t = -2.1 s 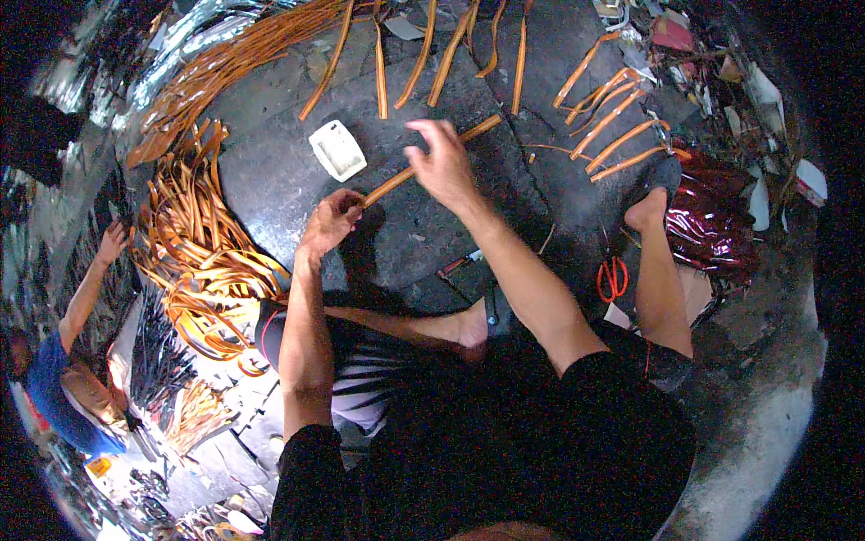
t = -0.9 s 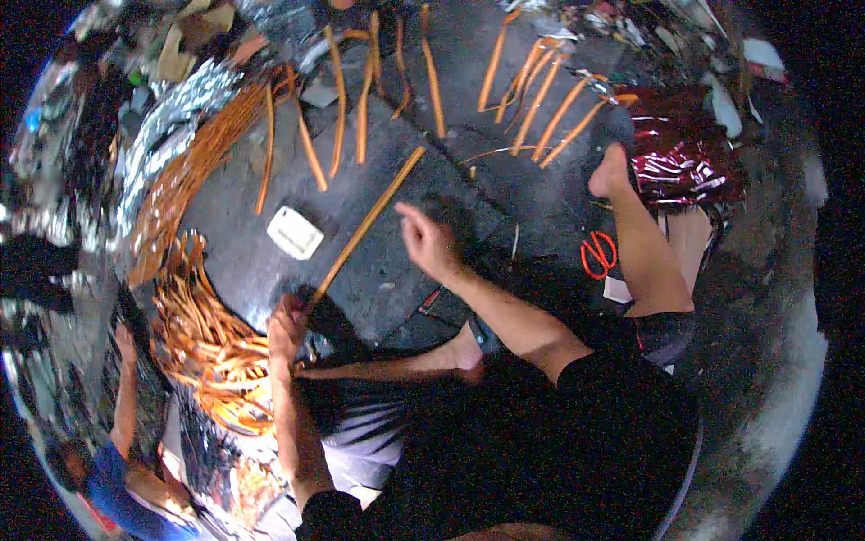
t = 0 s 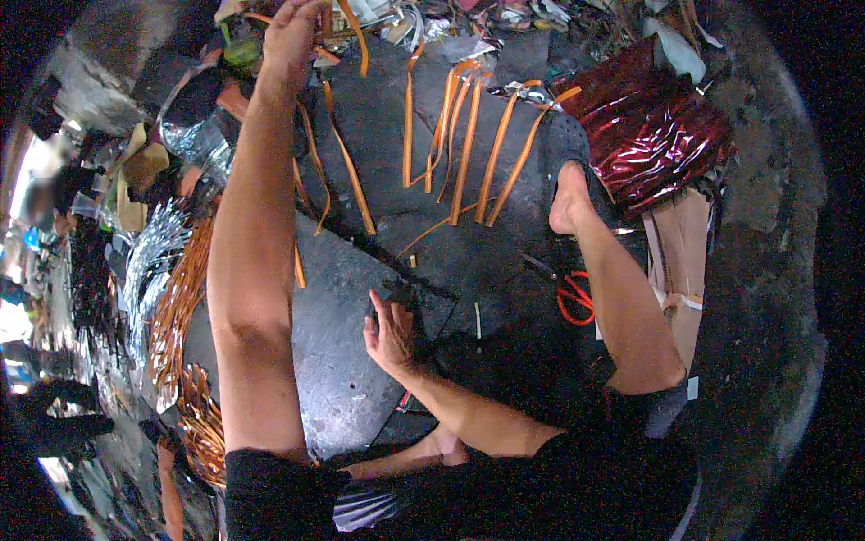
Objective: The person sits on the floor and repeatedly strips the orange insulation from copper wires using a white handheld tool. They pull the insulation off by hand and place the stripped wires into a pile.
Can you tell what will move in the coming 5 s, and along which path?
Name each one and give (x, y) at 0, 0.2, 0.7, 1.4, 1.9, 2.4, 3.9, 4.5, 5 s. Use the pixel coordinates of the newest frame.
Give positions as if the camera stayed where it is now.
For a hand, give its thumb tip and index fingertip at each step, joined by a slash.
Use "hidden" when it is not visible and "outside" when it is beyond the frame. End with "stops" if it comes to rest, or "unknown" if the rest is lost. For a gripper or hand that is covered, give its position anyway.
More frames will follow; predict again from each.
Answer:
orange foil strip: (346, 14) (376, 112) stops
orange foil strip: hidden hidden hidden hidden (176, 472) (295, 417) (309, 373) (308, 389) (314, 376)
left hand: outside (328, 143)/(325, 146) (294, 319)/(296, 328) (232, 435)/(229, 437) (176, 496)/(181, 491) (271, 451)/(276, 449) (295, 410)/(297, 403) (306, 402)/(305, 395) (316, 382)/(314, 380)
right hand: (371, 320)/(377, 290) (341, 343)/(341, 314) (367, 317)/(370, 290) (373, 314)/(371, 287) (320, 354)/(315, 326) (314, 385)/(294, 381) (364, 322)/(352, 295) (297, 388)/(294, 362) (280, 393)/(276, 372)

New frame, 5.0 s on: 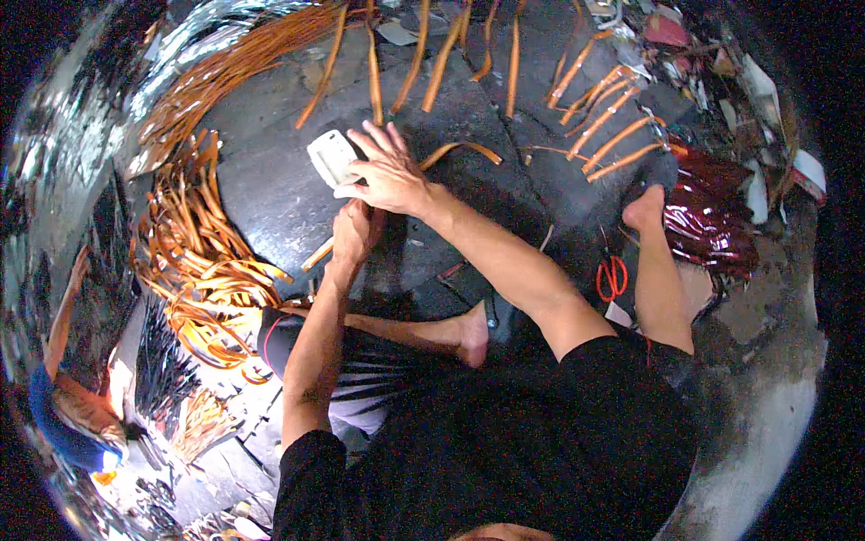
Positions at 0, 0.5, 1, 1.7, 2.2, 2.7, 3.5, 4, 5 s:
orange foil strip: (383, 196) (399, 180) (383, 194) (384, 172) (526, 57) outside (531, 22) stops
left hand: (379, 205)/(373, 202) (380, 195)/(379, 190) (278, 254)/(281, 252) (307, 240)/(304, 237) outside outside/(569, 5) (369, 219)/(379, 210) (332, 199)/(346, 195) (392, 238)/(385, 225)
right hand: (343, 191)/(350, 168) (437, 185)/(430, 157) (344, 264)/(322, 235) (506, 170)/(507, 159) (504, 171)/(517, 160) (491, 171)/(505, 160) (648, 186)/(673, 170) (563, 178)/(565, 180) (459, 240)/(491, 183)

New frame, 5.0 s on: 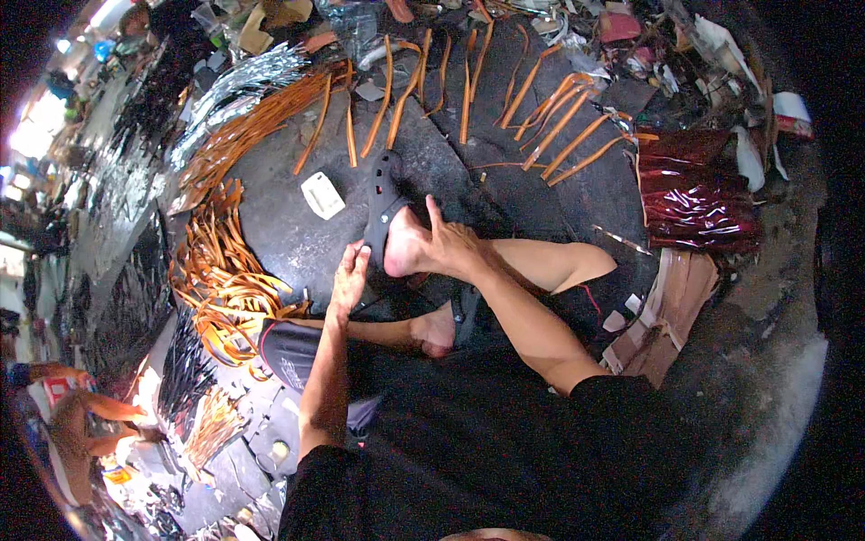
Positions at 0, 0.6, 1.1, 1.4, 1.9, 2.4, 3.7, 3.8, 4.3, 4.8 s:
orange foil strip: hidden hidden hidden hidden (233, 238) (355, 219) (346, 204) (348, 203) (367, 185) (362, 199)
small white plastic tray: (322, 195) (322, 195) (322, 195) (322, 195) (322, 195) (322, 195) (316, 170) stops
left hand: (364, 248)/(364, 241) (315, 301)/(327, 290) (308, 262)/(310, 257) (251, 279)/(243, 269) (223, 261)/(221, 251) (320, 242)/(327, 241) (329, 219)/(334, 207) (326, 220)/(334, 205) (318, 227)/(333, 205) (321, 226)/(327, 220)
right hand: (416, 243)/(438, 193) (384, 342)/(388, 295) (410, 235)/(413, 207) (403, 223)/(403, 202) (343, 239)/(343, 213) (395, 190)/(389, 176) (316, 193)/(319, 166) (315, 195)/(322, 171) (439, 159)/(440, 142) (370, 216)/(367, 196)

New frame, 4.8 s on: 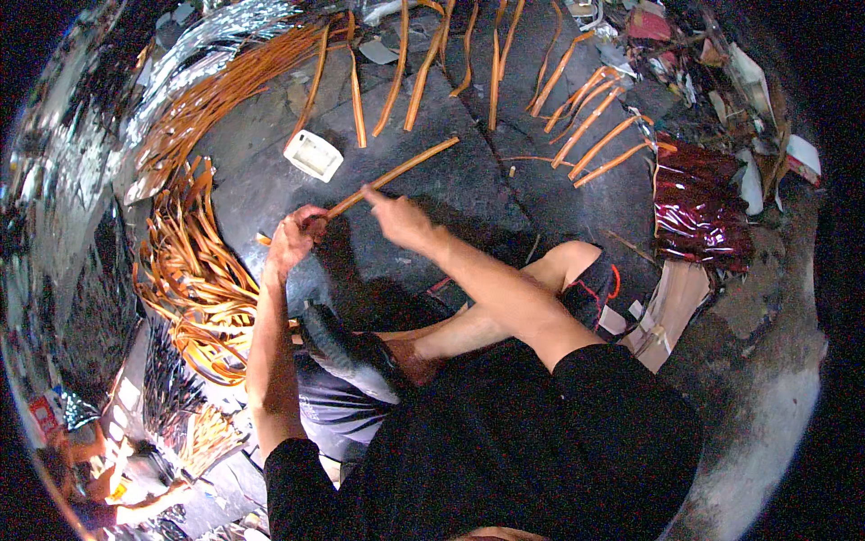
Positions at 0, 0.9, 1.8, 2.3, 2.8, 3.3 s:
orange foil strip: (368, 189) (370, 180) (344, 201) (347, 201) (361, 183) (673, 125)
left hand: (318, 223)/(323, 214) (320, 216)/(338, 197) (269, 243)/(269, 242) (265, 245)/(271, 234) (271, 256)/(275, 252) (681, 95)/(677, 94)
right hand: (377, 210)/(372, 184) (398, 154)/(399, 137) (328, 247)/(313, 213) (291, 273)/(273, 268) (421, 237)/(416, 219) (369, 240)/(372, 222)

